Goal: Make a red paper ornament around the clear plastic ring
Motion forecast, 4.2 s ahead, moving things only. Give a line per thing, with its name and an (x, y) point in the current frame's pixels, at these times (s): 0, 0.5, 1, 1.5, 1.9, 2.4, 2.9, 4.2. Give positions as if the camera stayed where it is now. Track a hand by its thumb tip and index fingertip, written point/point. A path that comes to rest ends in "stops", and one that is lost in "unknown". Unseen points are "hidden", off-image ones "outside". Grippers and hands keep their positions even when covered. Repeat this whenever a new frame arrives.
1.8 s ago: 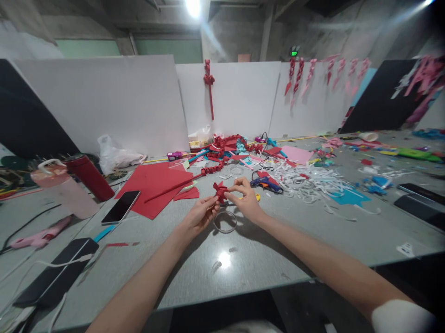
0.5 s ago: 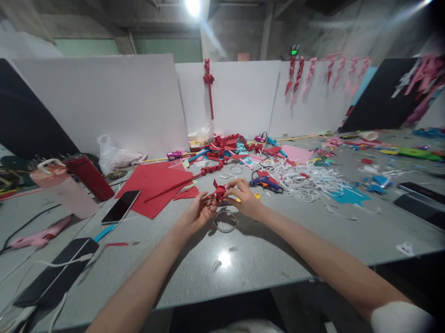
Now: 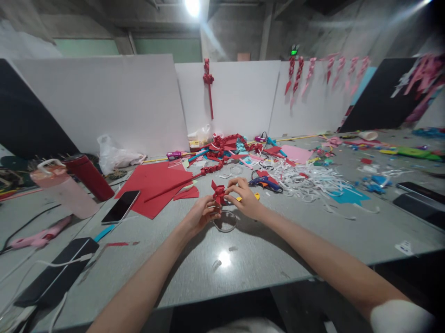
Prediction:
red folded paper ornament: (219, 194) (220, 195) (222, 198) (222, 200) (220, 199) (220, 200) (221, 200) (216, 209)
right hand: (225, 196)/(225, 196) (224, 198)/(225, 198) (224, 195)/(226, 198) (223, 193)/(224, 199) (222, 197)/(222, 198) (222, 198)/(223, 198) (226, 197)/(222, 191) (226, 206)/(220, 202)

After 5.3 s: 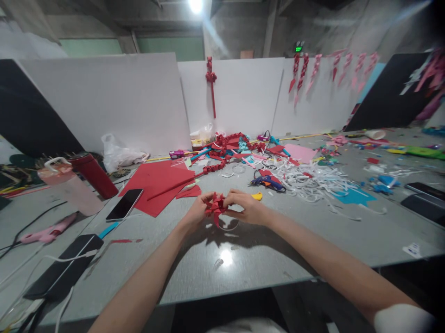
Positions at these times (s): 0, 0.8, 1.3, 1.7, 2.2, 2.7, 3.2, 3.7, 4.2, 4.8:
red folded paper ornament: (216, 205) (223, 189) (221, 191) (221, 191) (221, 192) (223, 193) (223, 199) (223, 202) (222, 203) (219, 200)
left hand: (224, 205)/(222, 203) (216, 191)/(215, 190) (223, 196)/(216, 191) (223, 197)/(216, 191) (223, 198)/(217, 192) (226, 199)/(217, 194) (220, 197)/(220, 200) (220, 203)/(222, 204) (217, 199)/(219, 201) (216, 195)/(215, 197)
right hand: (224, 213)/(223, 211) (228, 190)/(230, 193) (227, 191)/(227, 192) (227, 190)/(226, 191) (228, 189)/(227, 191) (228, 189)/(227, 192) (226, 194)/(229, 199) (225, 198)/(224, 198) (227, 198)/(224, 199) (227, 202)/(223, 198)

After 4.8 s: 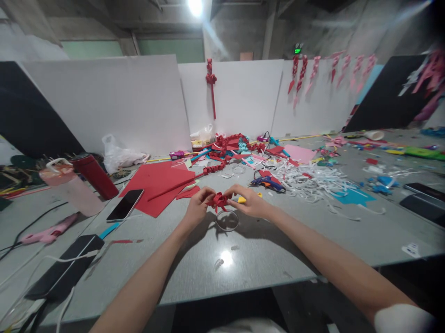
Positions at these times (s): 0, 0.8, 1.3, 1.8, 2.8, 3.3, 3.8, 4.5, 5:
red folded paper ornament: (219, 201) (221, 191) (222, 191) (222, 193) (220, 193) (220, 196) stops
left hand: (216, 195)/(215, 198) (221, 196)/(223, 199) (221, 198)/(217, 194) (222, 198)/(218, 196) (220, 198)/(218, 197) (221, 203)/(225, 195) (220, 201)/(223, 198) stops

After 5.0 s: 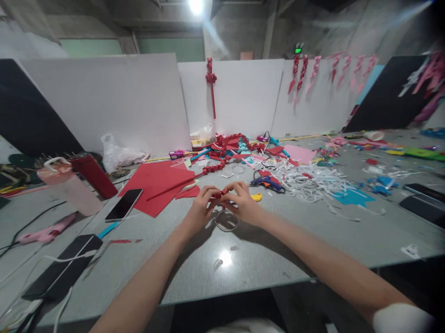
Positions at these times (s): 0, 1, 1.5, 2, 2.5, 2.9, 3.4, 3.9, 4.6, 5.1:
red folded paper ornament: (220, 198) (225, 201) (227, 204) (226, 207) (223, 207) (225, 209) (225, 207) (224, 206) (222, 198) (220, 194)
left hand: (216, 200)/(222, 196) (222, 206)/(226, 202) (227, 208)/(225, 207) (226, 211)/(226, 210) (228, 213)/(224, 210) (227, 212)/(226, 210) (226, 211)/(225, 207) (225, 209)/(226, 204) (223, 204)/(224, 199) (219, 201)/(220, 193)
right hand: (222, 203)/(221, 202) (227, 206)/(227, 198) (227, 210)/(228, 204) (230, 214)/(229, 211) (229, 214)/(229, 212) (230, 214)/(231, 214) (230, 212)/(228, 208) (228, 205)/(227, 205) (227, 202)/(227, 197) (226, 200)/(224, 194)

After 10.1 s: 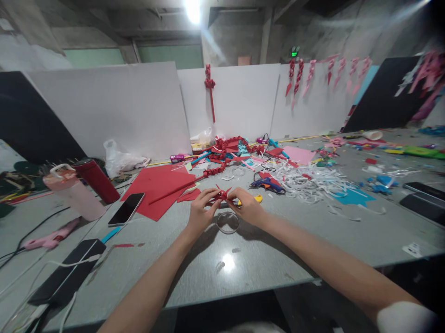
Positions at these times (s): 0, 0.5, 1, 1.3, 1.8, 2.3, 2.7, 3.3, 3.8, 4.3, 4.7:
left hand: (221, 199)/(223, 192) (221, 200)/(222, 192) (221, 199)/(214, 187) (220, 198)/(217, 192) (219, 199)/(218, 193) (220, 200)/(221, 195) (221, 200)/(221, 196) (221, 201)/(222, 196) (220, 198)/(220, 193) (221, 199)/(220, 195) (217, 195)/(215, 190)
right hand: (227, 202)/(228, 202) (227, 201)/(223, 196) (227, 200)/(223, 195) (228, 200)/(223, 194) (228, 201)/(223, 193) (228, 202)/(224, 189) (227, 203)/(221, 189) (226, 204)/(220, 194) stops

